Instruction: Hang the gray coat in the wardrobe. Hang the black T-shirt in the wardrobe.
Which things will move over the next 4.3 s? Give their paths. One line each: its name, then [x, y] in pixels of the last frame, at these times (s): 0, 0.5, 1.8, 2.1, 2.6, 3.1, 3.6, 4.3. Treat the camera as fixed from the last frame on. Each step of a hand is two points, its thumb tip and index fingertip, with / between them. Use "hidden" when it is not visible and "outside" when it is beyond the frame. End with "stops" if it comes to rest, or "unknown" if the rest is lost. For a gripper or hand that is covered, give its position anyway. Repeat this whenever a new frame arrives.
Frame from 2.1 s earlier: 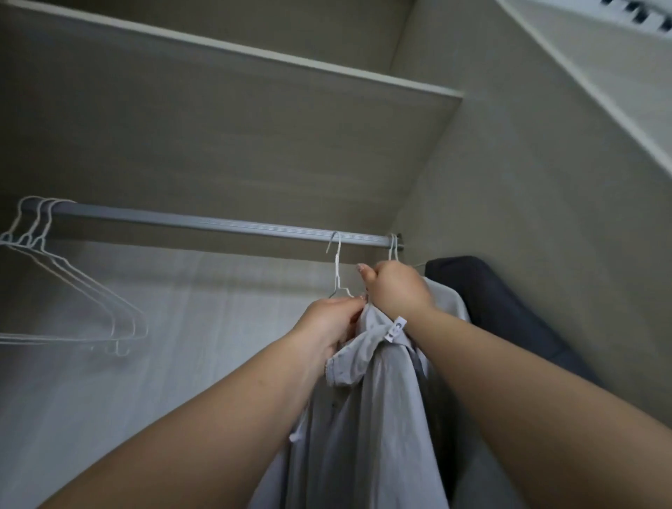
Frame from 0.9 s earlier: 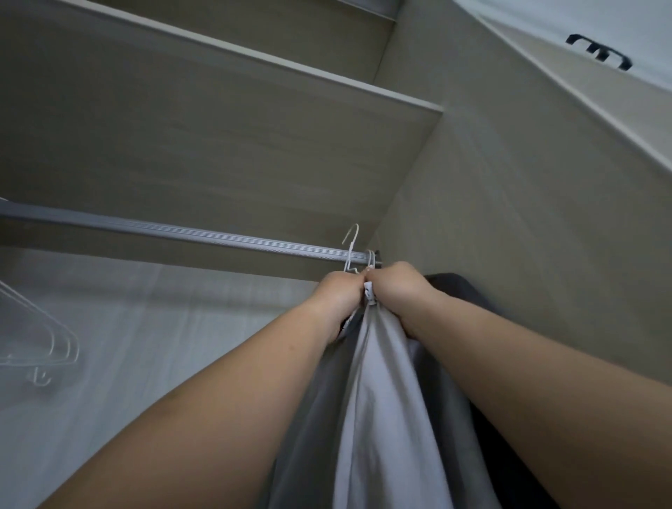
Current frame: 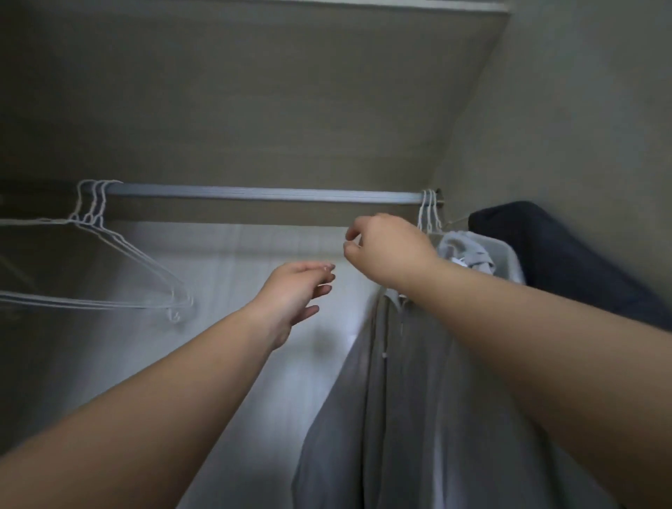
left hand: [327, 266]/[336, 268] [75, 477]/[93, 479] unknown
right hand: [347, 235]/[347, 232] [144, 467]/[136, 453] unknown

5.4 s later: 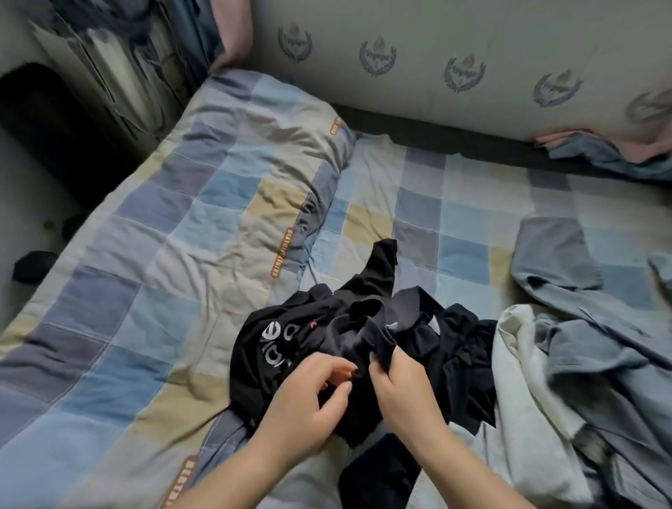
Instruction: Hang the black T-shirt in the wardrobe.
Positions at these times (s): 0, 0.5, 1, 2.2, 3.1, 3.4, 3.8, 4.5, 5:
black T-shirt: [373, 346] outside hidden hidden hidden hidden hidden hidden hidden
left hand: [350, 386]/[361, 370] [499, 504]/outside unknown

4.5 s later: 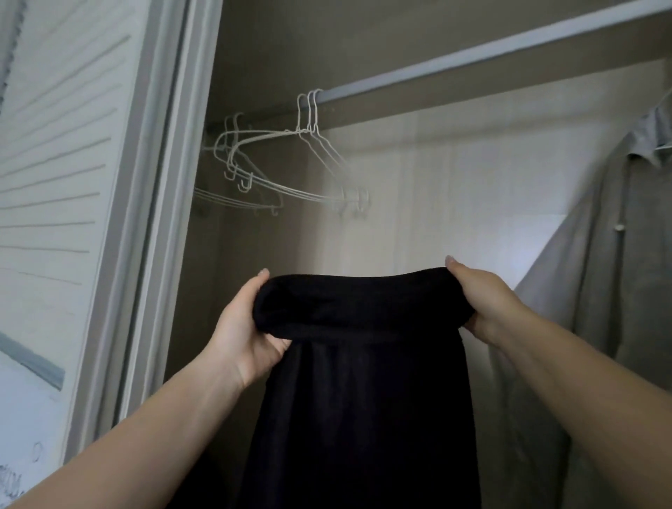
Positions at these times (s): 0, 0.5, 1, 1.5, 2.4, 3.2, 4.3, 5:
black T-shirt: [368, 394] [344, 298] [292, 266] [297, 262] [292, 263] [319, 313] [270, 392] [282, 402]
white wire hanger: [313, 166] [313, 166] [313, 166] [293, 150] [328, 138] [421, 136] [412, 302] [415, 288]
left hand: [276, 270]/[299, 281] [296, 184]/[309, 193] [277, 161]/[290, 171] [265, 160]/[280, 169] [285, 161]/[295, 172] [331, 230]/[331, 243] [290, 274]/[282, 280] [298, 276]/[316, 267]
right hand: [441, 258]/[431, 278] [400, 191]/[398, 206] [265, 122]/[271, 108] [268, 132]/[259, 126] [322, 131]/[327, 119] [478, 143]/[456, 111] [534, 315]/[496, 283] [538, 305]/[500, 272]

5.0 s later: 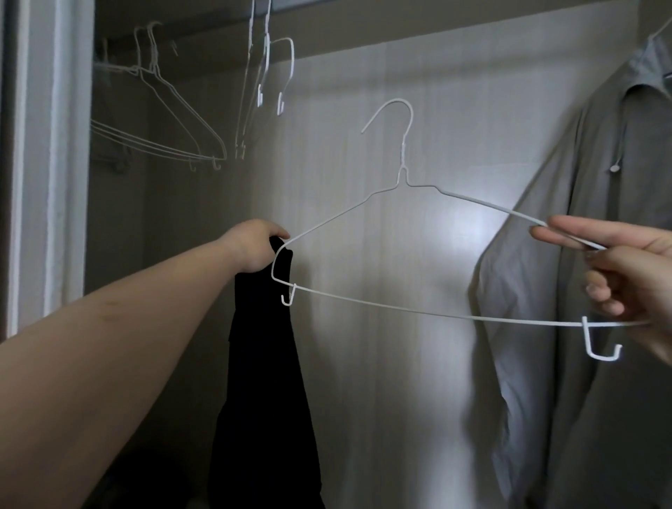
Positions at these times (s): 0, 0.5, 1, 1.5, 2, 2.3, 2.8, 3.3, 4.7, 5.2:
black T-shirt: [262, 404] [304, 396] [322, 399] [288, 394] [328, 411] [361, 422] [394, 398] [412, 405] [431, 390] [438, 386]
white wire hanger: [415, 252] [380, 279] [352, 299] [342, 291] [326, 301] [348, 305] [398, 281] [424, 282] [441, 256] [445, 245]
left hand: [267, 247]/[287, 234] [323, 237]/[348, 233] [344, 228]/[325, 241] [333, 218]/[312, 230] [321, 232]/[303, 244] [351, 240]/[326, 252] [349, 254]/[334, 253] [337, 257]/[344, 254] [318, 251]/[309, 264] [380, 258]/[362, 225]
right hand: [584, 259]/[548, 222] [529, 278]/[490, 256] [463, 291]/[431, 275] [327, 431]/[332, 395] [450, 389]/[467, 383] [429, 340]/[451, 346] [490, 307]/[512, 324] [512, 320]/[534, 320] [559, 277]/[523, 260] [558, 260]/[539, 261]

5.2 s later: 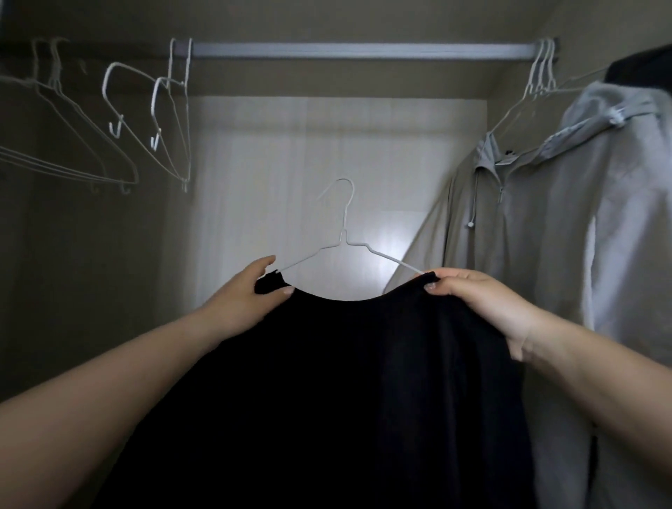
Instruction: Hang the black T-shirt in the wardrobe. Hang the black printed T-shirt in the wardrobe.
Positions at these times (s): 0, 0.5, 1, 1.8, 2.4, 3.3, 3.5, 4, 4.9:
black T-shirt: [341, 404] [442, 269] [507, 212] [557, 244] [557, 244] hidden hidden hidden hidden
white wire hanger: [344, 278] [440, 130] [516, 53] [581, 26] hidden hidden hidden hidden hidden
left hand: [291, 288]/[277, 256] [454, 181]/[443, 162] [508, 135]/[524, 97] [480, 163]/[479, 146] [268, 332]/[264, 304] unknown
right hand: [424, 292]/[409, 294] [461, 141]/[453, 146] [521, 60]/[515, 63] [525, 53]/[527, 4] [343, 303]/[350, 276] unknown

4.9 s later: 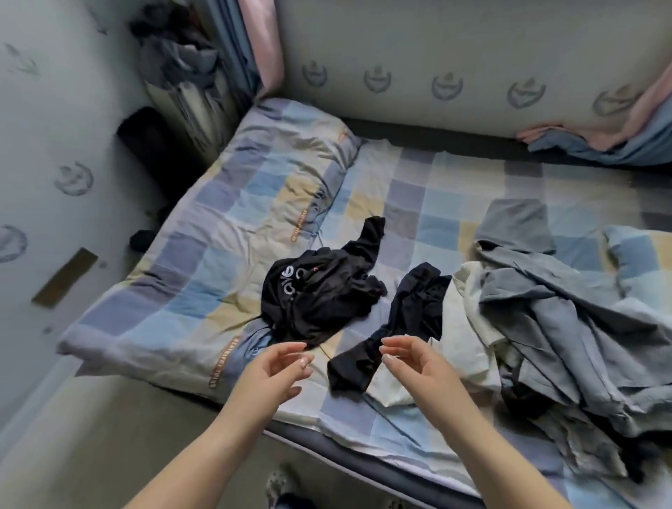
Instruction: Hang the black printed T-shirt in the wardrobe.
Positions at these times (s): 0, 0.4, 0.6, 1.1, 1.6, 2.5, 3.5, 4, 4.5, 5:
black printed T-shirt: [320, 292] [320, 292] [320, 292] [320, 292] [310, 282] [323, 229] [445, 361] hidden hidden hidden
left hand: [305, 361]/[307, 349] [257, 304]/[258, 299] [248, 298]/[250, 295] [259, 317]/[264, 300] [263, 285]/[267, 279] [214, 54]/[218, 62] outside/[319, 43] unknown
right hand: [383, 358]/[379, 346] [318, 299]/[317, 292] [281, 309]/[282, 306] [265, 331]/[271, 324] [283, 303]/[278, 295] [392, 137]/[392, 136] unknown

